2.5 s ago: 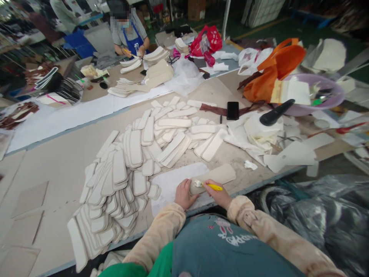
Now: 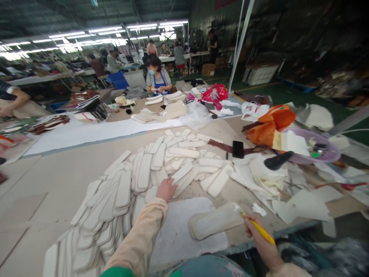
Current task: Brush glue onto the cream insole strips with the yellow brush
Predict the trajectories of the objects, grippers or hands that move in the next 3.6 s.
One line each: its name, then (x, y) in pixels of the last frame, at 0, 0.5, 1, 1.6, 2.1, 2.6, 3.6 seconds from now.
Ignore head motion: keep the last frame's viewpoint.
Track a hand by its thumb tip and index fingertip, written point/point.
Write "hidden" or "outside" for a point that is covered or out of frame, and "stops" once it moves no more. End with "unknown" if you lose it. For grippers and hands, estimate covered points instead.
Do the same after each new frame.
yellow glue brush: (257, 226) (253, 222) (263, 221) (274, 243) (252, 217) (248, 214) (243, 212)
cream insole strip: hidden hidden hidden (235, 243) (221, 222) (220, 219) (217, 221)
right hand: (249, 222)/(247, 219) (245, 217)/(242, 216) (255, 217)/(251, 215) (255, 235)/(265, 232) (242, 218)/(247, 215) (238, 216)/(242, 212) (235, 216)/(234, 212)

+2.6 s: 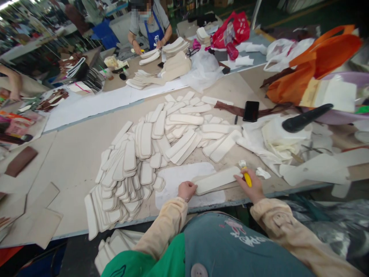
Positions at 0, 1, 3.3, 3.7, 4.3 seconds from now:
yellow glue brush: (246, 175) (241, 174) (335, 198) (342, 202) (316, 189)
tan rounded insole strip: (217, 181) (215, 181) (286, 206) (271, 210) (249, 201)
cream insole strip: (218, 180) (214, 182) (270, 196) (258, 201) (244, 196)
right hand: (235, 177)/(241, 174) (233, 177)/(232, 175) (310, 189)/(320, 188) (310, 192)/(323, 195) (289, 178)/(297, 178)

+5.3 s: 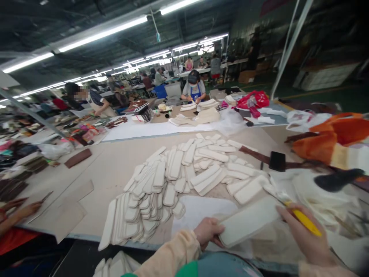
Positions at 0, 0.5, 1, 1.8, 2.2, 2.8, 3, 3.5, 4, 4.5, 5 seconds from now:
yellow glue brush: (297, 215) (261, 193) (275, 220) (281, 237) (267, 240) (254, 227) (283, 233) (241, 231) (287, 240) (242, 233) (238, 233)
tan rounded insole strip: (250, 221) (205, 186) hidden hidden hidden hidden hidden hidden hidden hidden hidden
cream insole strip: (250, 221) (205, 186) hidden hidden hidden hidden hidden hidden hidden hidden hidden
left hand: (227, 229)/(228, 234) (191, 189)/(191, 194) (176, 157)/(172, 156) (224, 237)/(222, 213) stops
right hand: (282, 208)/(289, 207) (249, 189)/(252, 189) (264, 214)/(267, 214) (272, 238)/(273, 232) (260, 237)/(255, 232) (246, 221)/(245, 228) (273, 225)/(272, 230) (234, 226)/(232, 232) (279, 234)/(276, 234) (238, 230)/(232, 227) (233, 230)/(230, 229)

